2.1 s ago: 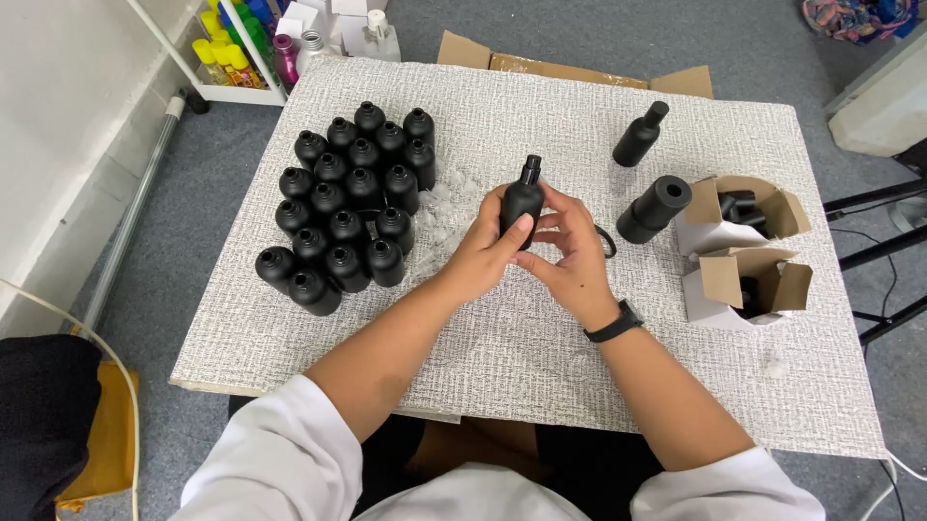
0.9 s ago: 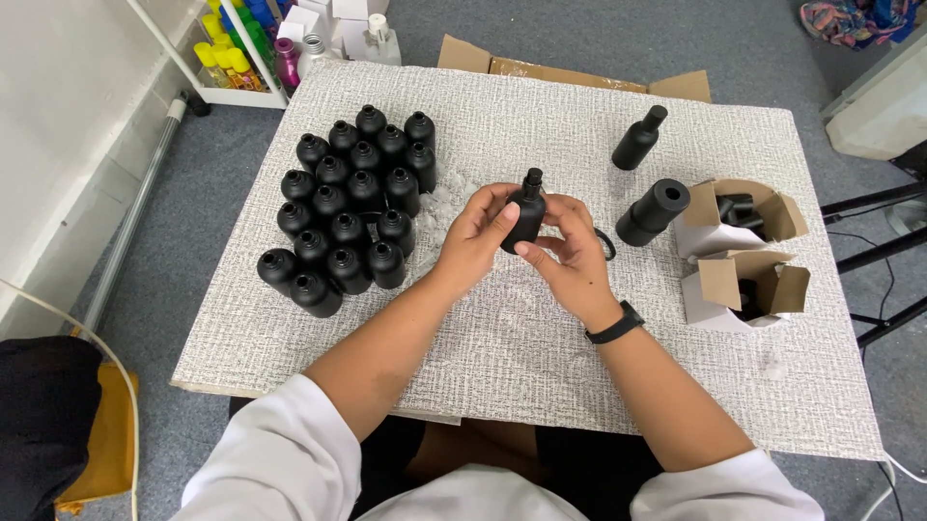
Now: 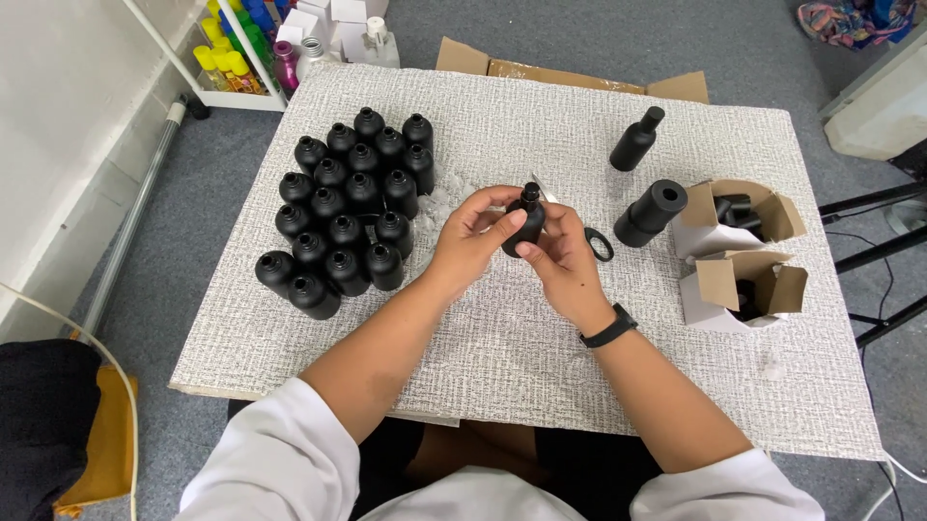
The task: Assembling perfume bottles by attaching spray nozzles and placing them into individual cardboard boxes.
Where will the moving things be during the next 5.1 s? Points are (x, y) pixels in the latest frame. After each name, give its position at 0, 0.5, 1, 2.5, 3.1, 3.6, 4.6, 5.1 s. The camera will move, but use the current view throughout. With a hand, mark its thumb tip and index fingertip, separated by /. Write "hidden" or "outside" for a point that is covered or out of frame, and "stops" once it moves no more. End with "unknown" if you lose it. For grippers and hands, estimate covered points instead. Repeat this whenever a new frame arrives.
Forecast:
black spray bottle: (524, 223) (525, 227) (522, 233) (511, 236) (506, 241) (512, 241) (509, 235) (513, 224)
left hand: (524, 212)/(519, 191) (513, 200)/(520, 188) (517, 209)/(524, 190) (502, 202)/(509, 194) (502, 201)/(521, 207) (506, 206)/(521, 212) (511, 206)/(525, 194) (524, 227)/(515, 187)
right hand: (522, 246)/(533, 205) (544, 233)/(524, 206) (513, 255)/(522, 224) (526, 257)/(509, 232) (529, 243)/(498, 238) (539, 235)/(504, 234) (531, 244)/(504, 230) (515, 254)/(513, 224)

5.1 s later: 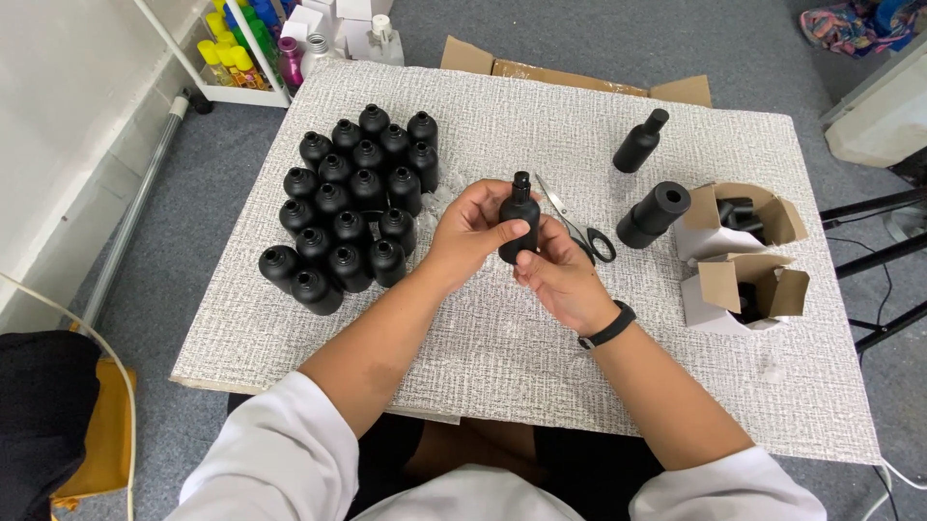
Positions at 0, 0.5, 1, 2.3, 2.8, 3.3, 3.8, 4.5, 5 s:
black spray bottle: (519, 221) (527, 218) (520, 215) (555, 257) (556, 255) (543, 236) (507, 199) (498, 223) (491, 225)
black bottle cap: hidden hidden hidden hidden hidden (693, 164) (576, 200) (551, 221) (538, 232)
left hand: (530, 225)/(521, 184) (528, 229)/(523, 183) (525, 215)/(522, 188) (555, 273)/(566, 236) (557, 279)/(563, 233) (547, 245)/(546, 209) (521, 210)/(506, 178) (510, 203)/(508, 205) (493, 191)/(492, 209)
right hand: (520, 252)/(518, 222) (547, 234)/(518, 222) (527, 240)/(525, 212) (760, 210)/(754, 202) (732, 213)/(741, 204) (687, 172)/(715, 152) (573, 207)/(583, 185) (549, 232)/(553, 200) (533, 236)/(534, 219)

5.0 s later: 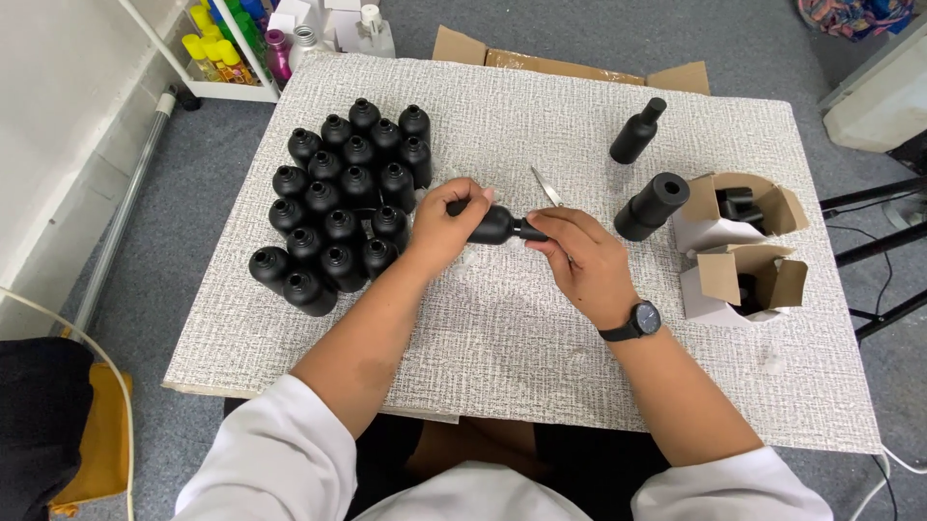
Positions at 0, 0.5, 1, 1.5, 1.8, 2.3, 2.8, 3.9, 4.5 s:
black spray bottle: (487, 223) (485, 219) (492, 224) (496, 227) (506, 218) (530, 221) (528, 235) (515, 221) (517, 227)
black bottle cap: (535, 230) (533, 222) (534, 228) (535, 229) (552, 205) (567, 185) (555, 194) (499, 189) (501, 195)
left hand: (488, 188)/(487, 206) (487, 189)/(486, 205) (488, 197)/(488, 211) (494, 200)/(493, 214) (496, 188)/(505, 204) (515, 196)/(528, 220) (522, 206)/(528, 218) (514, 200)/(507, 185) (512, 199)/(522, 197)
right hand: (529, 234)/(530, 217) (522, 231)/(534, 198) (525, 238)/(534, 222) (529, 239)/(533, 225) (535, 222)/(576, 182) (502, 240)/(589, 169) (502, 247)/(564, 175) (492, 262)/(538, 179) (505, 249)/(523, 207)

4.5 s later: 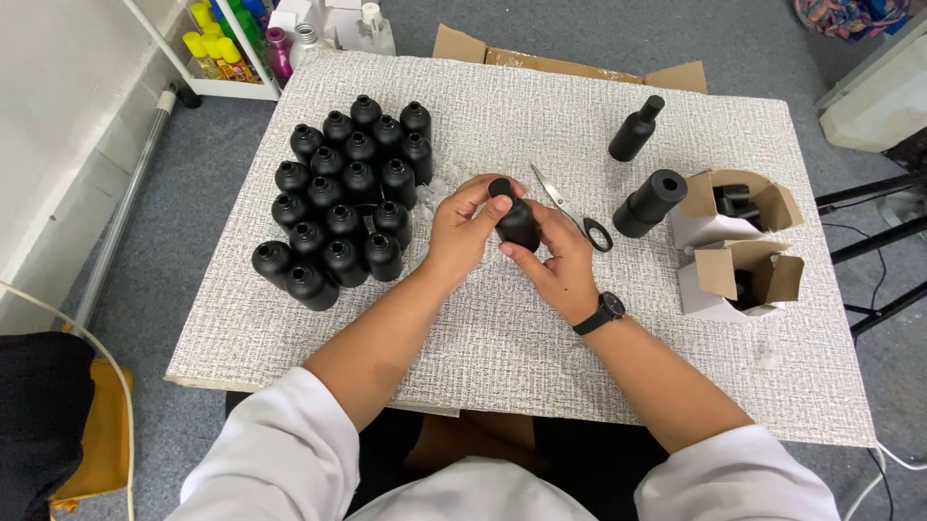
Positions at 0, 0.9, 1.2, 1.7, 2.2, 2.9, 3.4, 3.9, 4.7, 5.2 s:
black spray bottle: (517, 223) (507, 213) (509, 216) (512, 218) (511, 217) (520, 217) (506, 202) (499, 194) (503, 225) (505, 217)
black bottle cap: (501, 191) (501, 189) (514, 199) (517, 200) (512, 203) (515, 200) (533, 213) (525, 224) (546, 222) (554, 218)
left hand: (512, 195)/(522, 193) (515, 199)/(513, 176) (524, 213)/(512, 180) (527, 214)/(505, 182) (514, 209)/(526, 183) (518, 198)/(516, 176) (539, 226)/(504, 173) (527, 234)/(499, 158) (496, 194)/(497, 213) (527, 215)/(519, 191)
right hand: (505, 244)/(523, 203) (493, 231)/(515, 182) (497, 228)/(525, 167) (503, 237)/(515, 194) (504, 231)/(516, 188) (507, 228)/(519, 188) (514, 226)/(563, 180) (534, 216)/(509, 224) (541, 223)/(530, 230) (546, 214)/(535, 223)

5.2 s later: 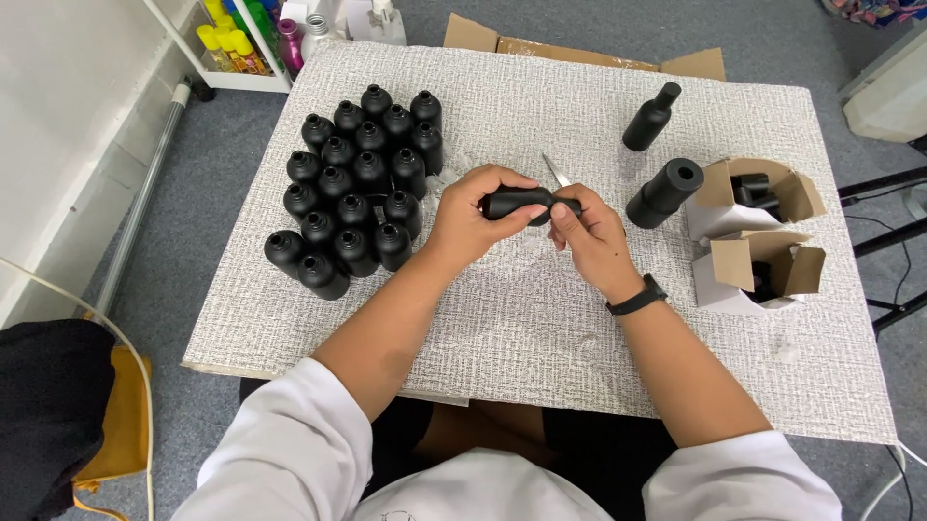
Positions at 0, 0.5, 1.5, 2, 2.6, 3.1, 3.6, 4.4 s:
black spray bottle: (517, 205) (519, 201) (528, 192) (526, 193) (532, 197) (534, 192) (533, 186) (547, 209)
black bottle cap: (566, 207) (568, 201) (576, 193) (576, 192) (579, 197) (579, 191) (579, 179) (579, 176)
left hand: (539, 204)/(532, 179) (533, 203)/(524, 182) (539, 212)/(527, 168) (538, 214)/(528, 167) (544, 220)/(536, 174) (541, 217)/(537, 168) (539, 212)/(529, 164) (543, 230)/(554, 192)
right hand: (559, 203)/(547, 212) (560, 204)/(558, 193) (569, 197)/(566, 179) (571, 197)/(565, 184) (575, 192)/(570, 183) (581, 184)/(568, 186) (577, 189)/(582, 162) (519, 237)/(583, 162)

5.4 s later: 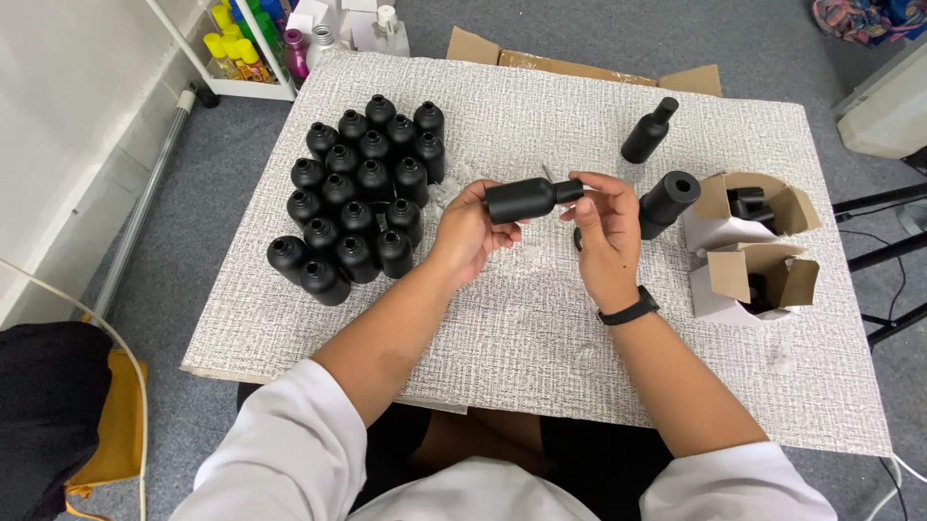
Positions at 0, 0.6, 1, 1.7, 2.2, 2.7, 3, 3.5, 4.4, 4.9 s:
black spray bottle: (521, 200) (530, 185) (537, 191) (526, 204) (523, 203) (527, 203) (522, 209) (517, 221) (516, 224) (545, 249)
black bottle cap: (569, 190) (576, 188) (581, 201) (574, 192) (532, 162) (530, 162) (528, 165) (527, 177) (519, 179) hidden
left hand: (494, 207)/(505, 195) (523, 196)/(507, 161) (527, 201)/(514, 160) (540, 230)/(528, 180) (546, 217)/(530, 185) (540, 209)/(528, 173) (526, 191)/(526, 168) (521, 186)/(523, 177) (519, 188)/(523, 167) (562, 251)/(557, 219)
right hand: (586, 197)/(584, 179) (574, 195)/(579, 174) (574, 197)/(576, 186) (576, 197)/(574, 179) (558, 209)/(572, 173) (527, 236)/(531, 206) (525, 236)/(524, 204) (517, 239)/(515, 215) (543, 226)/(512, 210) (574, 216)/(522, 236)

